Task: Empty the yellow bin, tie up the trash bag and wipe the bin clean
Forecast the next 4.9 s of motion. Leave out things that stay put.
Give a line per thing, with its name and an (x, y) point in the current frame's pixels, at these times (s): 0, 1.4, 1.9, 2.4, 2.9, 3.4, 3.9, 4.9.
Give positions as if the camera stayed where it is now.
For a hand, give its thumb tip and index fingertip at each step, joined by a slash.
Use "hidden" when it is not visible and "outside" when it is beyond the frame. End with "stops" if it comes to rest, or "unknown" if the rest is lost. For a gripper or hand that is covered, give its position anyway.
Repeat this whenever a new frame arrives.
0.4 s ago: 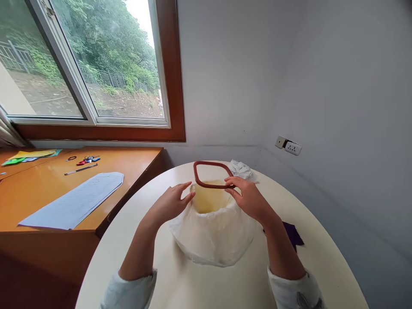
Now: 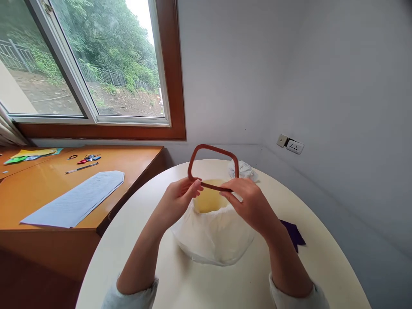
brown bin rim ring: (214, 167) (216, 191) (214, 195) (215, 196) (213, 197) (213, 197) (212, 197) (213, 201)
left hand: (199, 180)/(202, 183) (193, 183)/(191, 170) (203, 203)/(200, 181) (202, 204)/(199, 184) (203, 202)/(202, 188) (204, 204)/(201, 188) (203, 203)/(198, 184) (187, 197)/(186, 200)
right hand: (225, 191)/(219, 190) (238, 184)/(233, 184) (236, 189)/(234, 195) (236, 189)/(232, 194) (234, 190)/(231, 194) (234, 191)/(230, 192) (235, 191)/(231, 193) (245, 190)/(238, 186)

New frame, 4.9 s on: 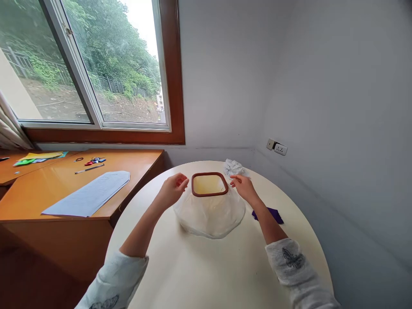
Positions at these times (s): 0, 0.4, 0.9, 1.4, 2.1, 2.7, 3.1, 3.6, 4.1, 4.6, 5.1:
brown bin rim ring: (210, 184) (211, 184) (208, 195) (208, 195) (208, 196) (233, 186) (247, 180) (263, 173) stops
yellow bin: (210, 200) (210, 201) (208, 215) (208, 216) (208, 215) (232, 203) (246, 196) (261, 189) stops
white plastic trash bag: (210, 215) (212, 216) (209, 239) (210, 240) (212, 240) (237, 221) (251, 211) (265, 200) (260, 202) stops
purple cloth: (271, 215) (271, 215) (271, 215) (265, 212) (265, 213) (267, 213) (285, 225) (284, 234) (283, 238) stops
left hand: (192, 180)/(190, 184) (197, 204)/(186, 190) (191, 203)/(184, 186) (201, 226)/(191, 195) (204, 226)/(195, 198) unknown
right hand: (235, 179)/(230, 177) (222, 181)/(216, 181) (256, 203)/(249, 202) (263, 215)/(259, 210) (262, 215)/(260, 211) (264, 218)/(261, 211) (280, 232)/(275, 224) (285, 246)/(276, 235) (241, 241)/(234, 220) unknown

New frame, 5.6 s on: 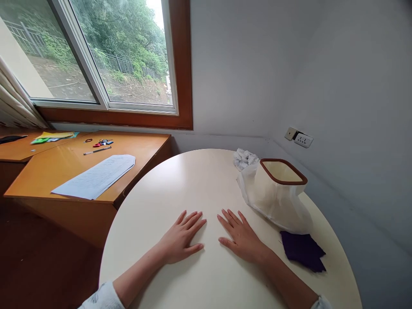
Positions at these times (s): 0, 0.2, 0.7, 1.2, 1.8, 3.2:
brown bin rim ring: (283, 172) (283, 172) (283, 172) (283, 172) (284, 172) (290, 177)
white plastic trash bag: (275, 203) (275, 203) (275, 203) (275, 203) (266, 196) (264, 196)

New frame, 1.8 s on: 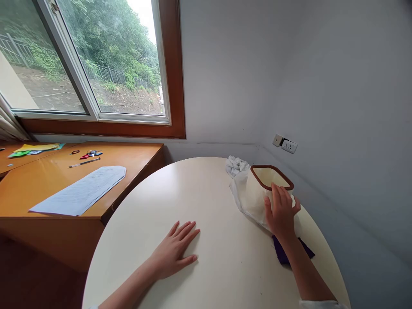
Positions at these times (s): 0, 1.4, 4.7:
brown bin rim ring: (272, 178) (277, 182) (218, 214)
yellow bin: (267, 191) (270, 194) (212, 218)
white plastic trash bag: (257, 202) (256, 202) (193, 214)
right hand: (268, 199)/(271, 184) (270, 199)/(269, 194) (221, 247)/(220, 248)

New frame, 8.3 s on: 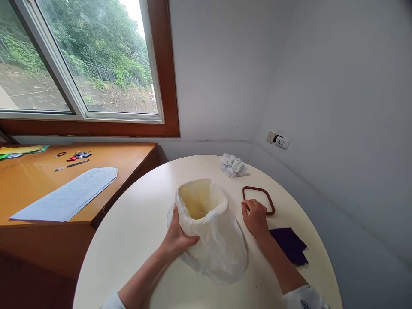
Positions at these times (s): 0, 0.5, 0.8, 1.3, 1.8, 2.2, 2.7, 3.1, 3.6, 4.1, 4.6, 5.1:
yellow bin: (202, 215) (205, 216) (204, 216) (204, 216) (204, 216) (204, 216) (204, 216) (204, 216) (204, 216) (210, 207) (214, 198) (213, 203)
white plastic trash bag: (213, 239) (213, 240) (206, 243) (196, 238) (199, 242) (200, 242) (199, 244) (200, 238) (203, 236) (210, 230) (214, 206) (208, 183)
left hand: (201, 234)/(186, 199) (201, 235)/(184, 196) (188, 227)/(174, 193) (165, 212)/(168, 197) (168, 207)/(168, 203) (174, 224)/(168, 207) (178, 222)/(175, 224) (177, 214)/(175, 204) (176, 218)/(175, 217) (190, 207)/(192, 208) (180, 184)/(183, 174) (151, 176)/(155, 159)
right hand: (245, 206)/(242, 205) (236, 207)/(234, 212) (234, 208)/(233, 213) (231, 210)/(231, 218) (230, 213)/(232, 223) (231, 215)/(230, 222) (229, 220)/(226, 222) (232, 209)/(233, 213) (237, 205)/(233, 207) (240, 203)/(232, 202) (256, 181)/(248, 180) (274, 175)/(268, 171)

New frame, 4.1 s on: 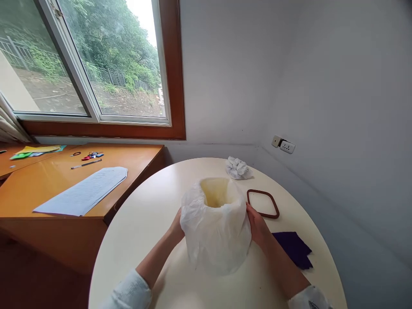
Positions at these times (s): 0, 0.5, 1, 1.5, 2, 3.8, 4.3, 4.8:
yellow bin: (216, 208) (220, 199) stops
white plastic trash bag: (215, 229) (220, 207) (215, 184) (214, 237) (233, 248) (251, 233) (213, 222) (208, 200)
left hand: (197, 206)/(198, 208) (189, 184)/(191, 175) (164, 175)/(168, 160) (129, 247)/(125, 243) (206, 295)/(213, 248) (166, 242)/(176, 212) (219, 256)/(219, 246) (177, 254)/(174, 259)
right hand: (244, 205)/(236, 203) (260, 184)/(252, 182) (278, 178)/(273, 174) (297, 268)/(284, 237) (222, 307)/(212, 271) (310, 214)/(273, 201) unknown

